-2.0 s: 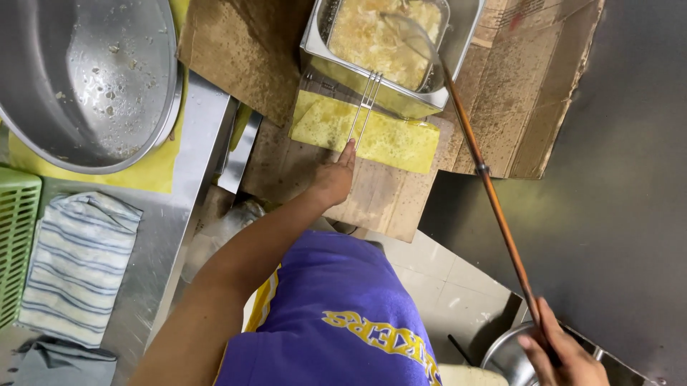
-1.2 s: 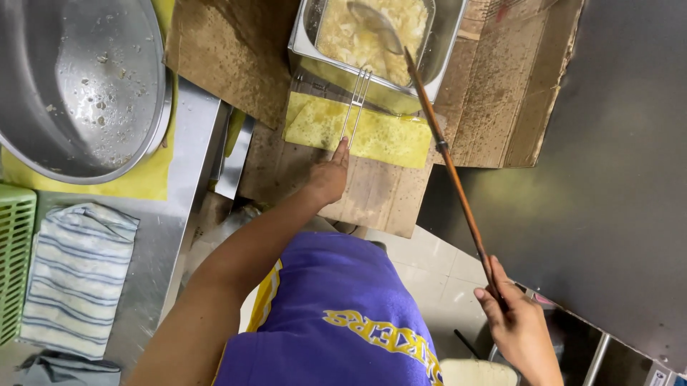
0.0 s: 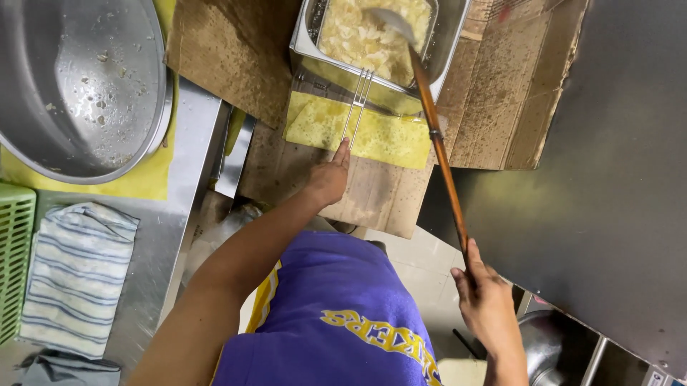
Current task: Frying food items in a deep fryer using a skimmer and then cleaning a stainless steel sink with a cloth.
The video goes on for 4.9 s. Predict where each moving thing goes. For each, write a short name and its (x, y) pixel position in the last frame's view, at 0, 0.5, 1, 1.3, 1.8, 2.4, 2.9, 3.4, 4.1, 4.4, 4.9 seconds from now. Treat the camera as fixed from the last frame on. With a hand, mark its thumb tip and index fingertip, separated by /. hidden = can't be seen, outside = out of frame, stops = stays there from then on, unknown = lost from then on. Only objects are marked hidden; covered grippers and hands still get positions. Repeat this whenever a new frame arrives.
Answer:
mesh skimmer with long wooden handle: (436, 135) (435, 133) (437, 134) (436, 107) (452, 123) (458, 131) (439, 127) (433, 149) (447, 143) (467, 176) (489, 166)
right hand: (455, 274)/(470, 241) (454, 273)/(468, 240) (454, 271)/(466, 241) (456, 244)/(470, 214) (479, 270)/(493, 235) (512, 285)/(515, 244) (471, 264)/(483, 233) (487, 290)/(496, 253) (509, 292)/(518, 254) (554, 342)/(561, 293) (561, 332)/(573, 292)

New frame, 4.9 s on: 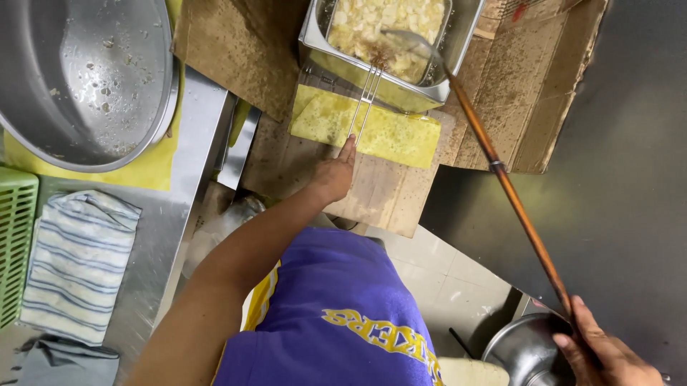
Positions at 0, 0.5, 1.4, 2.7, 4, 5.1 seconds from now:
mesh skimmer with long wooden handle: (497, 166) (483, 151) (466, 146) (481, 143) (447, 130) (457, 127)
right hand: (563, 337)/(578, 298) (532, 318)/(546, 276) (519, 301)/(531, 263) (524, 314)/(538, 270) (479, 273)/(489, 238) (486, 270)/(500, 236)

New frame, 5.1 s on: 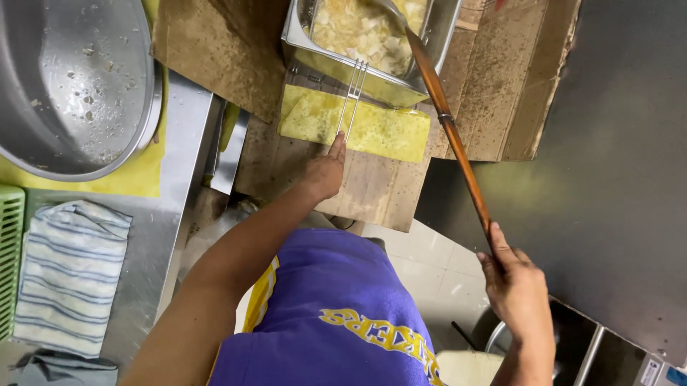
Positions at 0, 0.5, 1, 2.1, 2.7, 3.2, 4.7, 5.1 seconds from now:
mesh skimmer with long wooden handle: (445, 118) (459, 121) (449, 120) (466, 144) (449, 131) (462, 132) (430, 96) (443, 119)
right hand: (482, 259)/(494, 224) (494, 277)/(507, 239) (479, 267)/(491, 231) (509, 303)/(518, 267) (484, 279)/(497, 245) (488, 285)/(501, 250) (453, 232)/(464, 201) (496, 268)/(498, 229)

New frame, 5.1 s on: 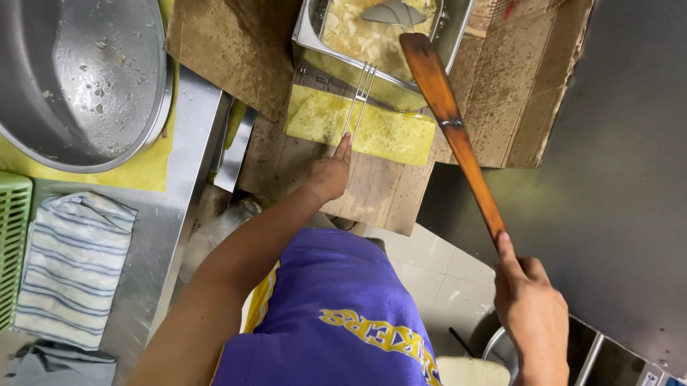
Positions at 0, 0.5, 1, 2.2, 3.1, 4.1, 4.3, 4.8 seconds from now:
mesh skimmer with long wooden handle: (451, 123) (418, 95) (442, 118) (469, 136) (496, 137) (464, 133) (460, 120) (466, 125)
right hand: (499, 273)/(503, 235) (464, 236)/(461, 201) (500, 263)/(495, 227) (551, 295)/(561, 254) (566, 307)/(581, 262) (511, 282)/(523, 247) (497, 261)/(507, 230) (497, 272)/(510, 240)

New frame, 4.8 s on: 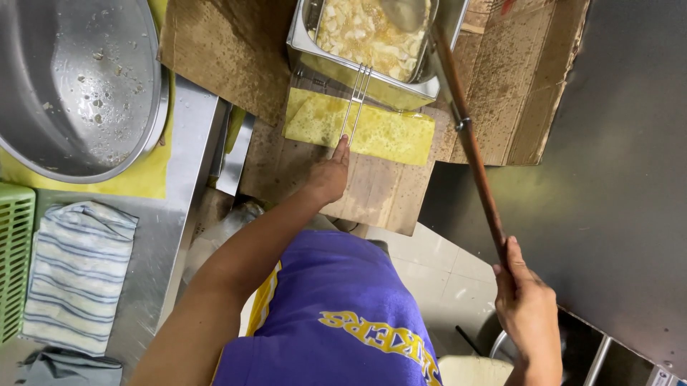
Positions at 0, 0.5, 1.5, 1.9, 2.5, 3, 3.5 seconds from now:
mesh skimmer with long wooden handle: (464, 124) (451, 124) (442, 159) (441, 160) (443, 129) (456, 139) (450, 142)
right hand: (498, 272)/(512, 240) (483, 264)/(492, 234) (426, 270)/(428, 255) (424, 273)/(421, 271) (460, 248)/(467, 224) (452, 266)/(465, 240) (454, 271)/(468, 243)

